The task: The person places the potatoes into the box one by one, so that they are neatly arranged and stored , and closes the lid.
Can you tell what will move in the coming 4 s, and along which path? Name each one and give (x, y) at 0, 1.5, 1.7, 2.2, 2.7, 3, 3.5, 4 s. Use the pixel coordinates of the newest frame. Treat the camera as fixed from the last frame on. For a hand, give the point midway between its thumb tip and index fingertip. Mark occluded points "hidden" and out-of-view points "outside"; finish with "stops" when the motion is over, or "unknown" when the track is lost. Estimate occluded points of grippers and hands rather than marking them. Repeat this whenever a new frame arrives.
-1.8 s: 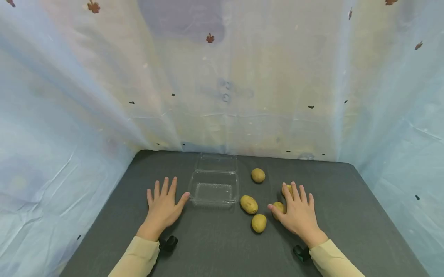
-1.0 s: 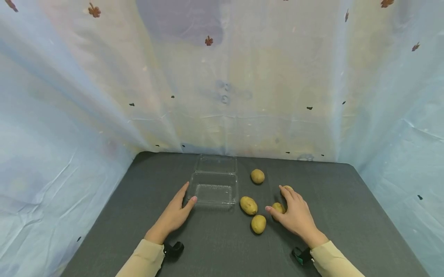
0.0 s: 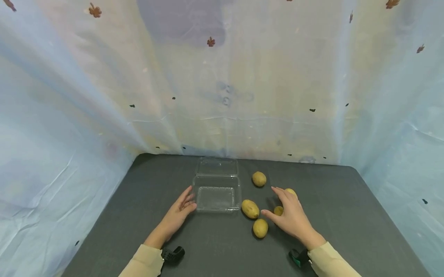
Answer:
yellow potato: (250, 209) (251, 208) (252, 206) (256, 202) stops
right hand: (265, 200) (243, 207) (245, 205) (251, 203) stops

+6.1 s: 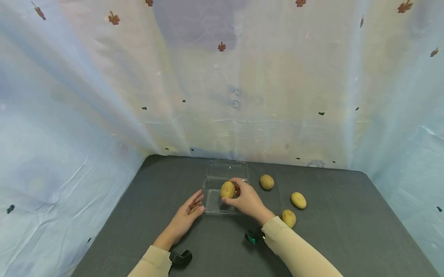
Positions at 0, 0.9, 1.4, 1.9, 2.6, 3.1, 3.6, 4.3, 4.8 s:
yellow potato: (228, 191) (221, 198) (221, 198) (215, 195) stops
right hand: (222, 191) (217, 199) (217, 199) (212, 196) (211, 195) (221, 189) (238, 184) (253, 181) (260, 179)

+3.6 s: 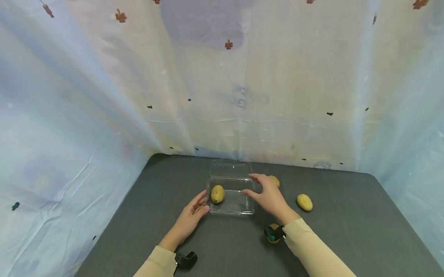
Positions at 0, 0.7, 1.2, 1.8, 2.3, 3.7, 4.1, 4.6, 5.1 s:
round brownish-yellow potato: (274, 182) (274, 182) (274, 182) (272, 182) (272, 183) (273, 183) (268, 177) (259, 177) (244, 184)
right hand: (243, 184) (258, 182) (266, 180) (266, 180) (268, 183) (271, 183) (264, 178) (255, 178) (241, 186)

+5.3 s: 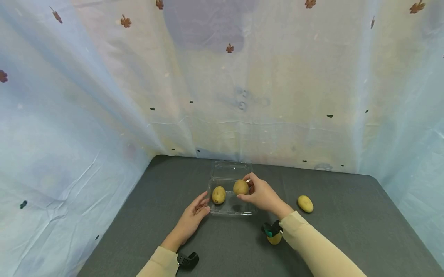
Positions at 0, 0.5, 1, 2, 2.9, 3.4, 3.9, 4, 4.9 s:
round brownish-yellow potato: (241, 188) (236, 194) (235, 197) stops
right hand: (237, 190) (231, 196) (230, 199) (230, 199) (230, 195) (240, 189) (272, 194) (279, 195) (304, 200)

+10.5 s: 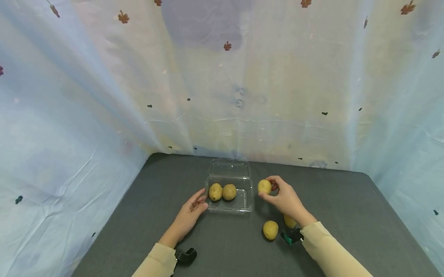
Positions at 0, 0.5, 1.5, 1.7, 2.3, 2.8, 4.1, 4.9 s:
pale yellow oval potato: (264, 187) (252, 188) (242, 191) stops
right hand: (260, 188) (247, 189) (237, 192) (236, 192) (237, 194) (238, 196) (266, 194) (280, 213)

